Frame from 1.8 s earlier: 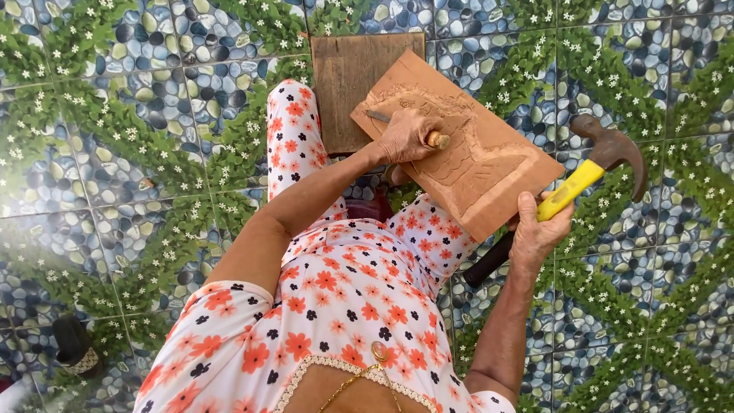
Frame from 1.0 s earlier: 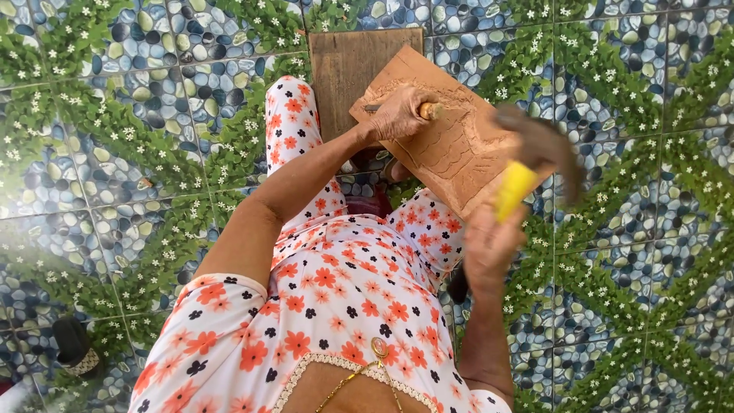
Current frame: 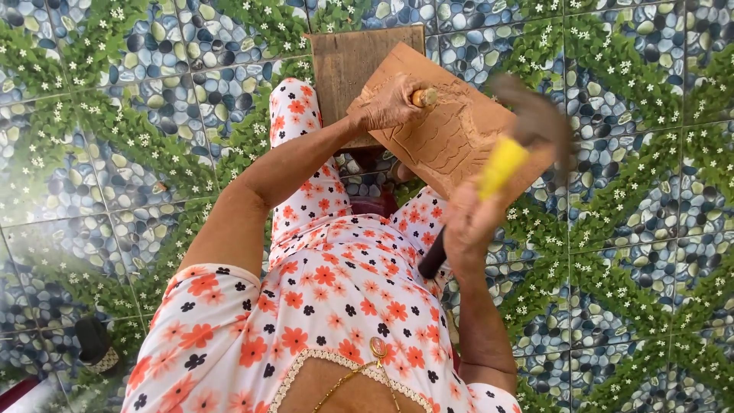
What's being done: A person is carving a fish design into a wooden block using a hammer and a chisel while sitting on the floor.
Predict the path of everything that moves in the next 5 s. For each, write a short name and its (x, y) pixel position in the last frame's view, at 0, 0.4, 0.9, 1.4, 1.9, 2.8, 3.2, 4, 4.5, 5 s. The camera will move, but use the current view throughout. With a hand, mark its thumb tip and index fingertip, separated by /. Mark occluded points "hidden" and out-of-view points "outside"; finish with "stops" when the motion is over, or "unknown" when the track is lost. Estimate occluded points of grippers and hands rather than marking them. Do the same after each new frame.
claw hammer with yellow and black handle: (501, 168) (564, 176) (533, 156) (550, 162) (546, 165) (548, 165) (548, 165) (561, 173) (525, 153) (537, 156)
chisel with wooden handle: (398, 100) (398, 100) (393, 91) (378, 81) (354, 69) (374, 78) (378, 85) (389, 98) stops
wooden block with carved fish: (452, 130) (452, 130) (450, 128) (445, 124) (445, 125) (446, 126) (447, 126) (436, 125) stops
left hand: (431, 105)/(420, 106) (428, 106)/(417, 105) (425, 93)/(409, 94) (414, 77)/(387, 82) (378, 49)/(371, 55) (412, 73)/(387, 79) (417, 83)/(390, 88) (425, 104)/(407, 102) (425, 100)/(408, 100) (421, 95)/(403, 96)
right hand: (468, 188)/(464, 182) (511, 191)/(510, 185) (504, 164)/(522, 166) (502, 173)/(540, 170) (505, 172)/(518, 186) (508, 173)/(521, 185) (508, 172)/(521, 184) (527, 190)/(523, 178) (490, 173)/(488, 159) (492, 174)/(498, 157)

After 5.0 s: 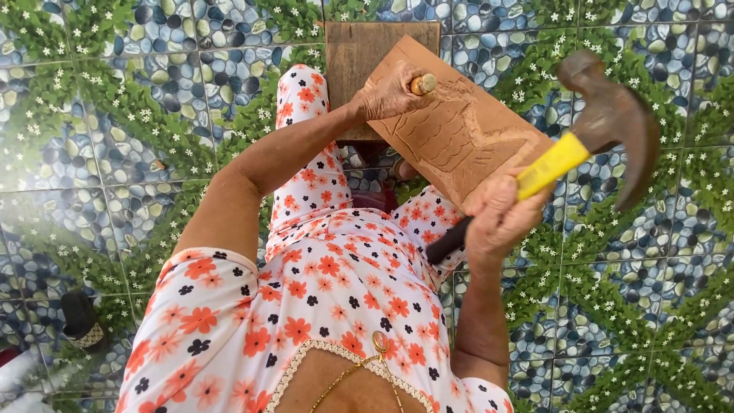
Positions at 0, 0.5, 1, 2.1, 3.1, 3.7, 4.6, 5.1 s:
claw hammer with yellow and black handle: (550, 166) (569, 167) (585, 156) (594, 171) (525, 161) (469, 167) (497, 163) (581, 174)
chisel with wooden handle: (400, 92) (400, 93) (398, 92) (396, 98) (399, 108) stops
left hand: (434, 96)/(417, 95) (437, 99)/(418, 97) (434, 98)/(419, 97) (428, 100)/(413, 100) (430, 121)/(430, 114) (429, 119)/(422, 109) (423, 121)/(422, 110) (422, 121)/(421, 110)
right hand: (503, 180)/(511, 164) (519, 181)/(523, 167) (532, 175)/(530, 164) (539, 189)/(536, 184) (499, 175)/(501, 180) (453, 183)/(453, 192) (474, 184)/(466, 188) (534, 189)/(521, 187)

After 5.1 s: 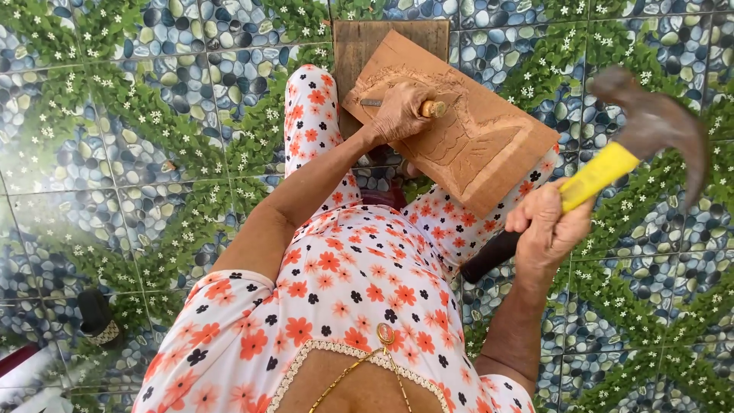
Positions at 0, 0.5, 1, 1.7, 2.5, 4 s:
claw hammer with yellow and black handle: (594, 176) (508, 162) (614, 176) (472, 160) (500, 153) (552, 152)
left hand: (431, 120)/(429, 110) (427, 112)/(427, 107) (430, 105)/(421, 107) (425, 111)/(422, 103) (433, 112)/(423, 101) (436, 113)/(424, 97)
right hand: (546, 191)/(532, 188) (483, 182)/(478, 189) (558, 189)/(547, 195) (458, 180)/(456, 191) (478, 175)/(474, 183) (516, 170)/(506, 176)

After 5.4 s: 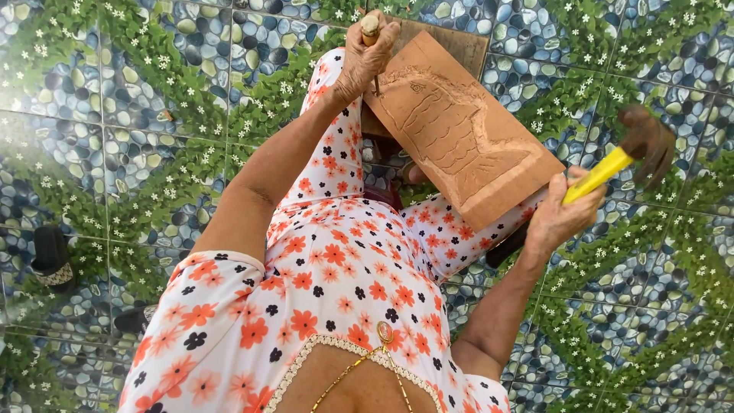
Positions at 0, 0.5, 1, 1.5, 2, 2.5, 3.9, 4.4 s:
claw hammer with yellow and black handle: (596, 176) (570, 162) (587, 200) (590, 205) (606, 217) (617, 241) (590, 229) (602, 212)
chisel with wooden handle: (373, 55) (364, 70) (378, 150) (393, 136) (392, 123) (399, 138) (397, 143) (409, 111)
wooden block with carved fish: (461, 130) (455, 131) (469, 149) (473, 154) (484, 128) (497, 136) (472, 165) (476, 158)
left hand: (397, 26)/(384, 36) (394, 49)/(380, 54) (400, 160)/(384, 160) (414, 139)/(403, 145) (428, 122)/(417, 117) (438, 131)/(425, 128) (412, 143)/(403, 143) (453, 114)/(429, 114)
right hand: (566, 175)/(578, 170) (537, 178)/(550, 176) (549, 201)/(561, 208) (551, 205)/(563, 212) (560, 213)/(576, 222) (570, 237)/(587, 246) (548, 226)/(563, 233) (557, 209)/(574, 216)

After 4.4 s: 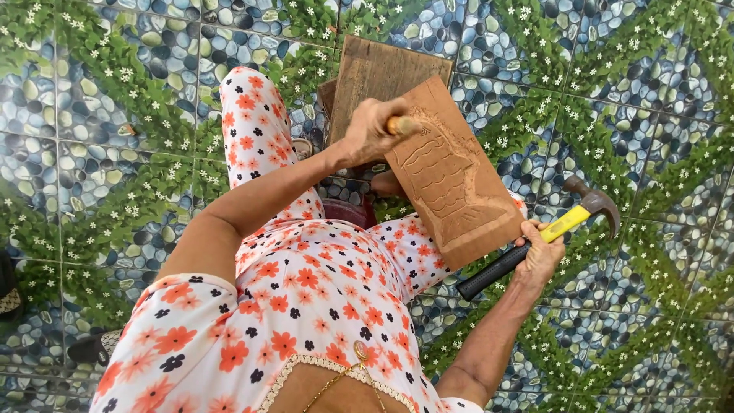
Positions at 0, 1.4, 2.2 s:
claw hammer with yellow and black handle: (564, 224) (579, 222) (581, 224)
chisel with wooden handle: (382, 128) (417, 150) (417, 144)
left hand: (424, 132)/(402, 131) (454, 171)/(438, 157) (456, 163)/(439, 153)
right hand: (524, 221)/(540, 228) (538, 218)/(554, 224) (540, 220)/(555, 227)

